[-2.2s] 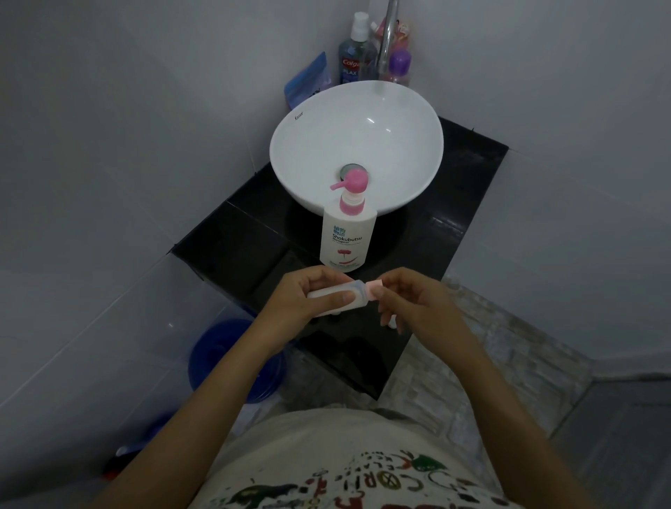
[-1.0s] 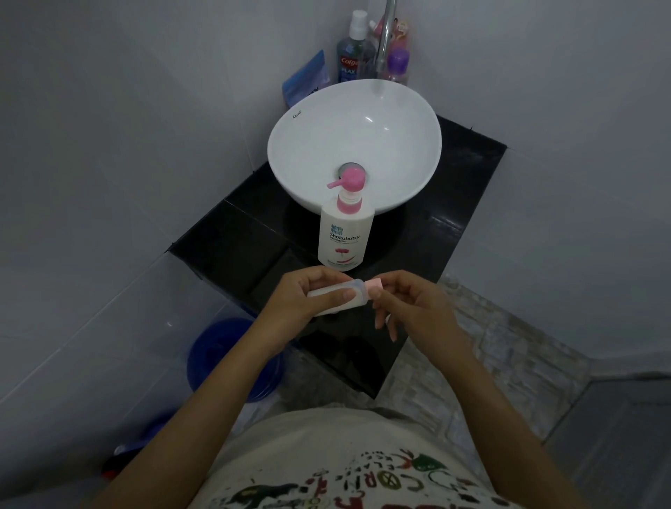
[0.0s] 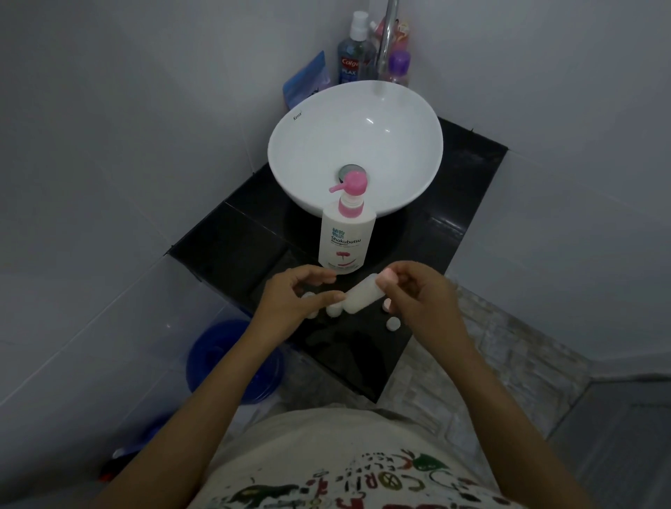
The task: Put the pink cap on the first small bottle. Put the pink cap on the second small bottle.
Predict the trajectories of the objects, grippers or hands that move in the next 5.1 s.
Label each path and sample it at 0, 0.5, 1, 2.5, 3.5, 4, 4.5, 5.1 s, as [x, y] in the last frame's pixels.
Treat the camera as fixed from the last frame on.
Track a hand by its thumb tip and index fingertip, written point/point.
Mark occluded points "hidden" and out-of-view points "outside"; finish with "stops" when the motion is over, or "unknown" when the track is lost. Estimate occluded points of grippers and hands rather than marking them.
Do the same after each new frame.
small translucent white bottle: [363, 294] [357, 303] [359, 308] stops
small translucent white bottle: [334, 309] [334, 309] [335, 302] [339, 293] [340, 299] [340, 298] [340, 295] [341, 293]
small pink cap: [387, 278] [361, 292] [364, 292] [364, 292] hidden hidden hidden hidden
small pink cap: [388, 305] [388, 305] [388, 305] [376, 264] [375, 285] stops
left hand: [344, 294]/[339, 275] [335, 305]/[330, 285] [346, 313]/[338, 276] [344, 289]/[351, 270] [347, 295]/[356, 279] [353, 293]/[360, 280] stops
right hand: [381, 278]/[382, 274] [360, 293]/[363, 291] [365, 297]/[379, 270] [379, 269]/[374, 254] [373, 292]/[371, 276] [371, 278]/[372, 287] [377, 292]/[372, 277] [374, 281]/[369, 283]

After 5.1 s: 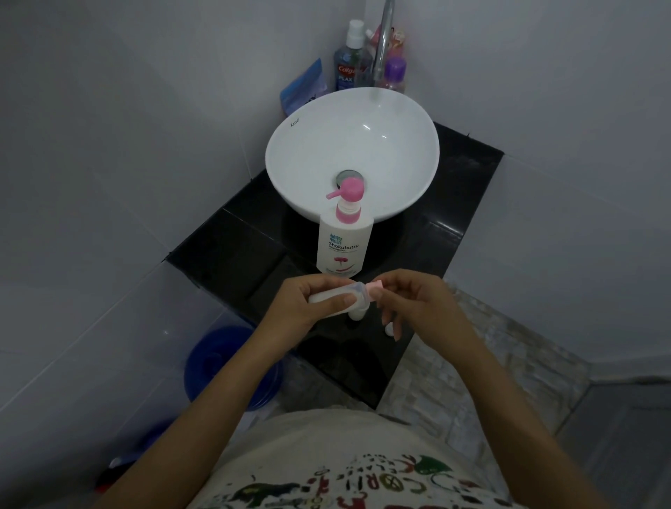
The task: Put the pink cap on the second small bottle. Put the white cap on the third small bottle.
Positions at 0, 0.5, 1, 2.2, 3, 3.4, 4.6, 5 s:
small translucent white bottle: [339, 299] [336, 301] [338, 303] [331, 316] stops
small translucent white bottle: hidden hidden hidden [307, 311] [296, 296] [327, 296] [335, 301] [336, 301]
small pink cap: [374, 290] [372, 293] [362, 288] [333, 302] stops
small white cap: [390, 330] hidden hidden hidden [392, 325] [377, 272] [375, 291] [374, 292]
left hand: [351, 297]/[356, 283] [353, 304]/[354, 286] [345, 310]/[340, 285] [311, 326]/[312, 300] [298, 302]/[295, 281] [328, 297]/[333, 275] [343, 300]/[355, 282] [344, 298]/[357, 283]
right hand: [371, 287]/[367, 289] [371, 289]/[365, 292] [356, 287]/[356, 285] [346, 299]/[352, 276] [394, 321]/[398, 325] [378, 275]/[372, 261] [375, 298]/[371, 281] [375, 286]/[369, 290]

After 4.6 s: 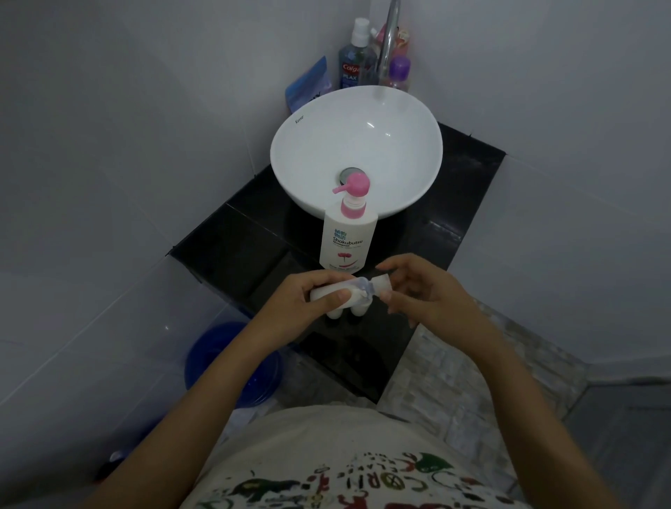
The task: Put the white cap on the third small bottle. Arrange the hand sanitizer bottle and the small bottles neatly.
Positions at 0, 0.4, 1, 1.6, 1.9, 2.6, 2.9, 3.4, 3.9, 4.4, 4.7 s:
small translucent white bottle: [341, 294] [342, 294] [344, 294] [343, 290] [343, 287] [344, 285] [343, 283] [336, 285] [309, 303] stops
small white cap: [381, 284] [380, 285] [384, 288] [382, 280] [383, 277] [381, 274] [380, 271] [365, 270] [310, 292] stops
left hand: [348, 293]/[361, 276] [350, 291]/[363, 276] [351, 292]/[364, 277] [346, 286]/[361, 273] [349, 285]/[363, 268] [350, 286]/[362, 266] [355, 286]/[359, 261] [352, 298]/[348, 266] [313, 312]/[314, 293] [290, 310]/[309, 283] [321, 260]/[319, 230]
right hand: [380, 291]/[376, 274] [381, 279]/[375, 283] [377, 295]/[377, 282] [375, 289]/[372, 276] [379, 283]/[372, 277] [380, 273]/[373, 274] [380, 271]/[372, 272] [356, 279]/[357, 260] [371, 284]/[375, 271] [387, 269]/[394, 260] [374, 253]/[381, 233]

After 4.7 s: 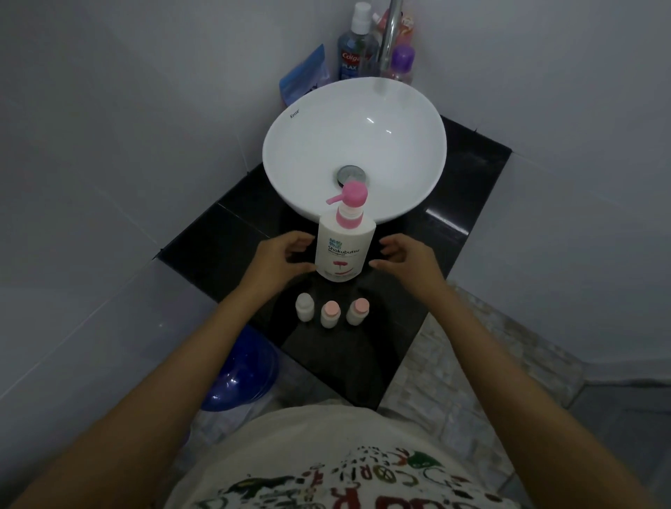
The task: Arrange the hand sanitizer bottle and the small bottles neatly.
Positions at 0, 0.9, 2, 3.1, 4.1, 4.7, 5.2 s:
small translucent white bottle: [329, 317] [329, 317] [329, 317] [328, 316] [265, 268] [216, 242] [211, 243]
small translucent white bottle: [305, 311] [305, 311] [305, 311] [304, 308] [236, 276] [197, 258] [197, 256]
small pink cap: [331, 309] [331, 309] [331, 309] [330, 307] [266, 250] [208, 227] [202, 229]
small white cap: [304, 300] [304, 300] [304, 300] [304, 300] [229, 264] [188, 247] [188, 244]
white bottle with pink pump: [344, 244] [296, 224] [168, 199] stops
left hand: [315, 269]/[314, 237] [285, 243]/[278, 220] [169, 226]/[151, 219] [309, 327]/[312, 292] [242, 279]/[232, 259] [205, 260]/[192, 251] [210, 262]/[191, 251]
right hand: [370, 263]/[379, 240] [316, 238]/[314, 218] [194, 202]/[183, 190] [327, 318]/[335, 289] [266, 271]/[268, 257] [212, 239]/[218, 234] [213, 248]/[209, 228]

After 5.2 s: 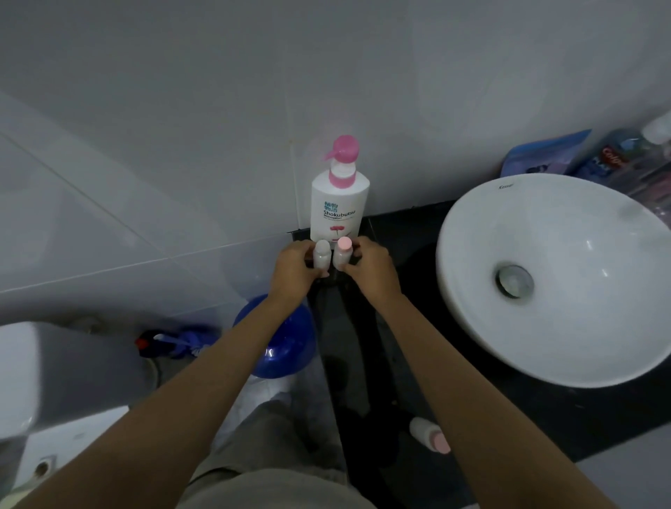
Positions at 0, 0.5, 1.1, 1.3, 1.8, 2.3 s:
small translucent white bottle: [425, 432] [425, 432] [425, 432] [425, 436] [400, 335] [366, 259]
small pink cap: [440, 442] [440, 442] [440, 442] [441, 440] [419, 329] [374, 246]
left hand: [328, 274]/[321, 253] [336, 303]/[332, 284] [354, 389]/[356, 365] [346, 391]/[356, 366] [346, 394]/[360, 369] [346, 389]/[362, 364]
right hand: [340, 265]/[349, 244] [383, 327]/[399, 302] [422, 444]/[457, 430] [425, 440]/[439, 434] [400, 342]/[409, 328] [367, 262]/[373, 260]

